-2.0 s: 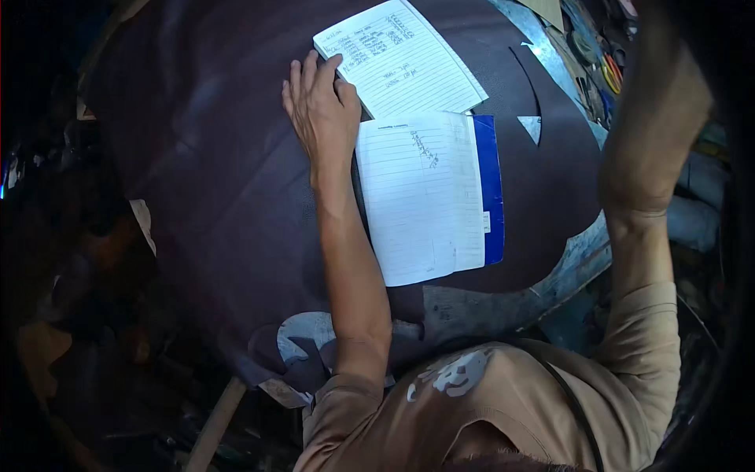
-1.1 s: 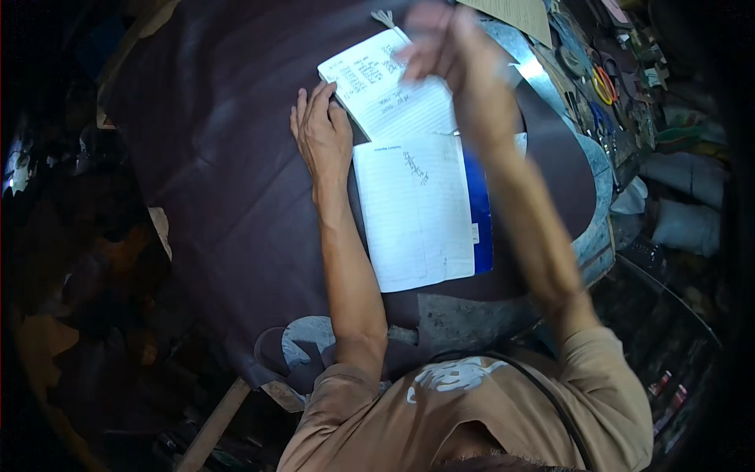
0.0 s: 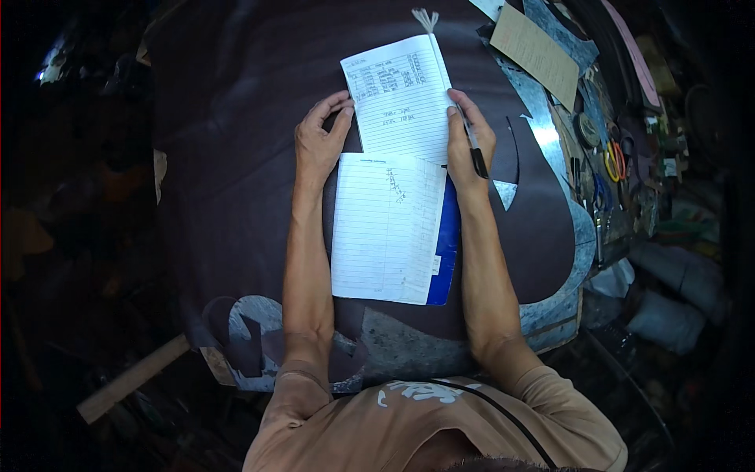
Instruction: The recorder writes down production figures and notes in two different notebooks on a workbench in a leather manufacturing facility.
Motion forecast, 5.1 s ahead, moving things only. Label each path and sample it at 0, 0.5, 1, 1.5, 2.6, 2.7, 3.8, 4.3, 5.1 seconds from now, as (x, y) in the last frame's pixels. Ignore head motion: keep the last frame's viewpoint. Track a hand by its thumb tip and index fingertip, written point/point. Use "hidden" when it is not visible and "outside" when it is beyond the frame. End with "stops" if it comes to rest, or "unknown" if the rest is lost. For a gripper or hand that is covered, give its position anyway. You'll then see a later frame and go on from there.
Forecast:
thick white notebook with tassel bookmark: (399, 104) (394, 91) stops

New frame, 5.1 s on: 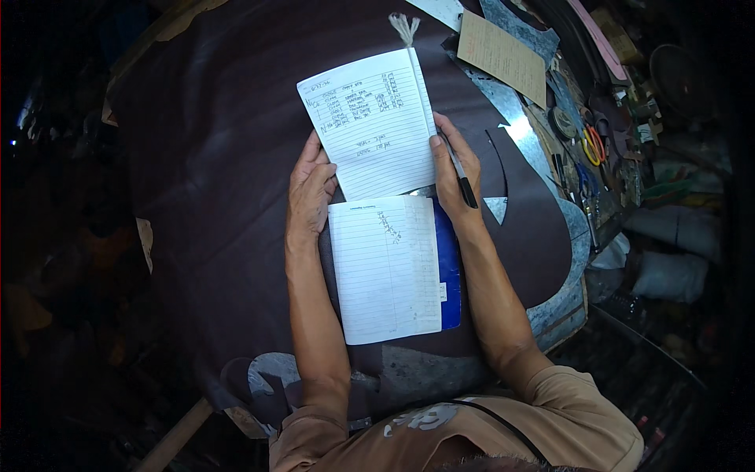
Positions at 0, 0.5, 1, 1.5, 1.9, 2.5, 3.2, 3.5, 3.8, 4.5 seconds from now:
thick white notebook with tassel bookmark: (370, 126) (370, 126) (375, 126) (393, 153) (390, 157) (393, 167) (388, 166) (383, 169) stops
lined notebook with blue cover: (394, 270) (394, 270) (394, 270) (394, 270) (394, 270) (409, 312) stops
ballpoint pen with black cap: (460, 173) (461, 172) (469, 174) (468, 172) (463, 222) (439, 286) (461, 154) (431, 156) (427, 156) (422, 156)
left hand: (336, 164)/(326, 123) (337, 164)/(327, 123) (343, 152)/(331, 124) (343, 154)/(334, 130) (340, 151)/(331, 132) (341, 150)/(328, 132) (346, 152)/(335, 136) (363, 169)/(351, 142) (360, 173)/(353, 144) (360, 176)/(353, 145)
right hand: (434, 136)/(432, 118) (436, 136)/(434, 115) (447, 133)/(444, 113) (450, 143)/(445, 126) (450, 193)/(438, 169) (424, 269)/(407, 250) (422, 134)/(418, 120) (385, 156)/(384, 153) (383, 159)/(383, 159) (378, 161)/(381, 165)

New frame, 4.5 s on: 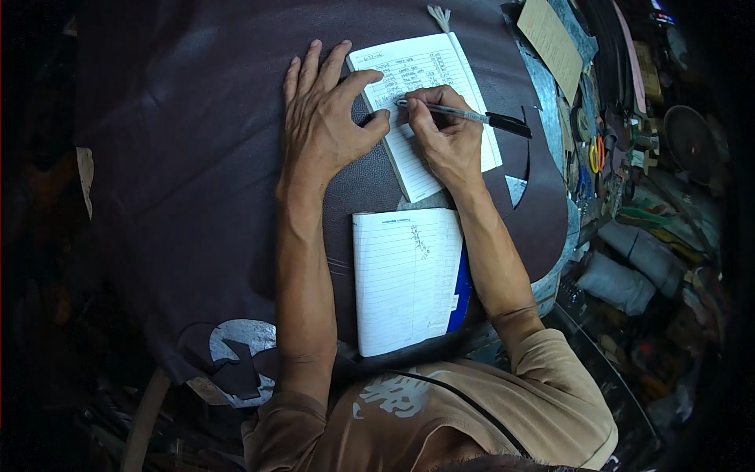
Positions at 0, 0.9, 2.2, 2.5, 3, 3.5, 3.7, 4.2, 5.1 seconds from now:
ballpoint pen with black cap: (464, 114) (464, 116) (469, 119) (469, 118) (467, 118) (465, 117) (466, 118) (484, 117) (488, 118)
right hand: (410, 103)/(408, 108) (413, 103)/(409, 107) (415, 103)/(413, 105) (414, 103)/(412, 105) (414, 102)/(413, 105) (413, 102)/(413, 107) (413, 104)/(414, 107) (429, 96)/(421, 95) (435, 97)/(431, 95)

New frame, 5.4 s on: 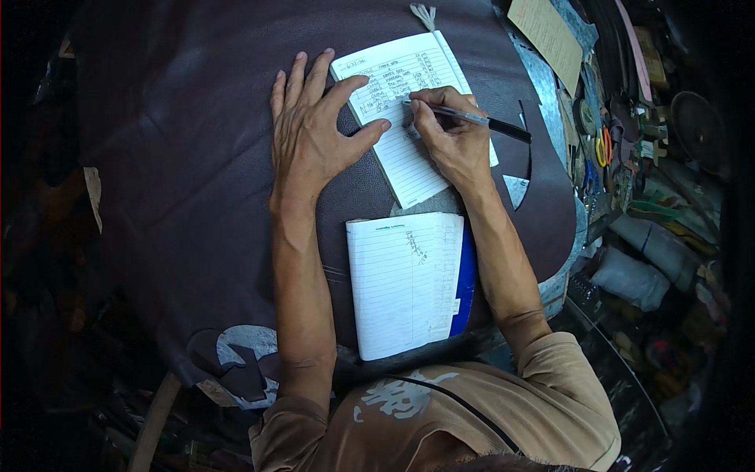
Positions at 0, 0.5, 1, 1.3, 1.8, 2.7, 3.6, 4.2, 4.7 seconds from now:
ballpoint pen with black cap: (468, 117) (470, 117) (470, 117) (470, 117) (470, 117) (490, 115) (476, 114) stops
right hand: (415, 104)/(415, 102) (413, 104)/(413, 103) (414, 104)/(414, 104) (416, 104)/(417, 106) (417, 103)/(416, 103) (433, 96)/(428, 94) (424, 98)/(423, 99) stops

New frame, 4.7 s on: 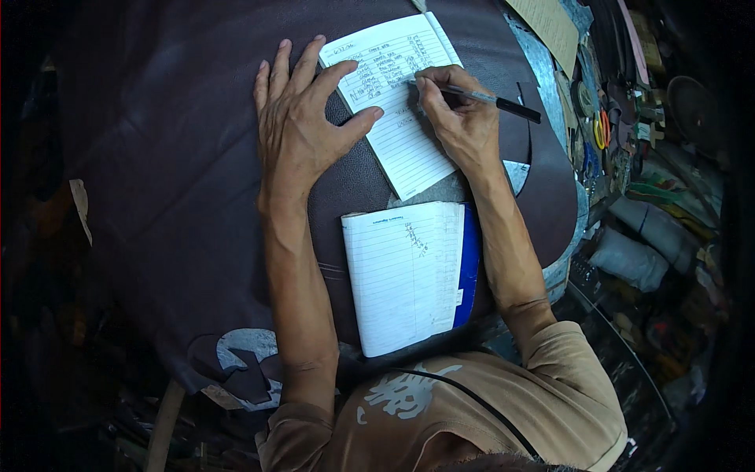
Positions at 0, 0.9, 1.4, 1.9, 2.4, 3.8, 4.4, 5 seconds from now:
thick white notebook with tassel bookmark: (406, 101) (392, 117) (391, 136) stops
lined notebook with blue cover: (409, 276) (409, 276) (409, 276) (409, 276) (409, 276) (411, 276) (478, 283) (509, 194)
ballpoint pen with black cap: (477, 97) (483, 112) (477, 107) (488, 94) (486, 94) (444, 237) (565, 172) outside
left hand: (374, 114)/(354, 66) (344, 87)/(331, 61) (342, 80)/(330, 58) (334, 74)/(328, 55) (337, 76)/(328, 56) (326, 62)/(329, 42) (334, 60)/(334, 39) (361, 110)/(381, 54)
right hand: (419, 83)/(418, 83) (439, 82)/(436, 68) (431, 77)/(429, 65) (430, 78)/(426, 66) (429, 78)/(426, 71) (429, 207)/(432, 193) (602, 203)/(558, 187) outside

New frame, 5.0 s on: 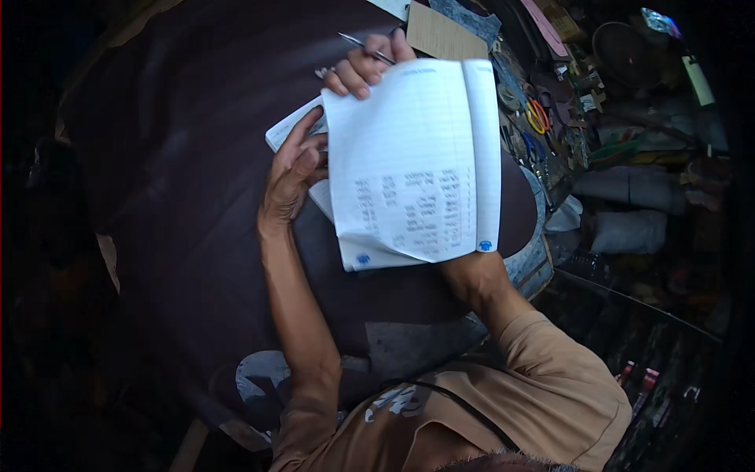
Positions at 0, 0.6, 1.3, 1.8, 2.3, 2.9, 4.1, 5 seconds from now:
lined notebook with blue cover: (413, 165) (349, 152) (343, 65) (307, 127) (320, 133) (309, 158) (294, 216) (299, 221)
ballpoint pen with black cap: (368, 48) (421, 95) (469, 150) (447, 153) (405, 92) (400, 89) (417, 117) (398, 122)
left hand: (314, 149)/(326, 115) (314, 145)/(325, 121) (290, 152)/(310, 112) (279, 146)/(272, 122) (287, 160)/(279, 133) (222, 153)/(259, 132) (182, 168)/(235, 176) (189, 166)/(248, 170)
right hand: (402, 34)/(377, 45) (329, 22)/(333, 53) (412, 103)/(405, 92) (419, 101)/(415, 86) (367, 69)/(374, 50) (349, 76)/(343, 70) (378, 103)/(371, 96) (357, 128)/(354, 125)

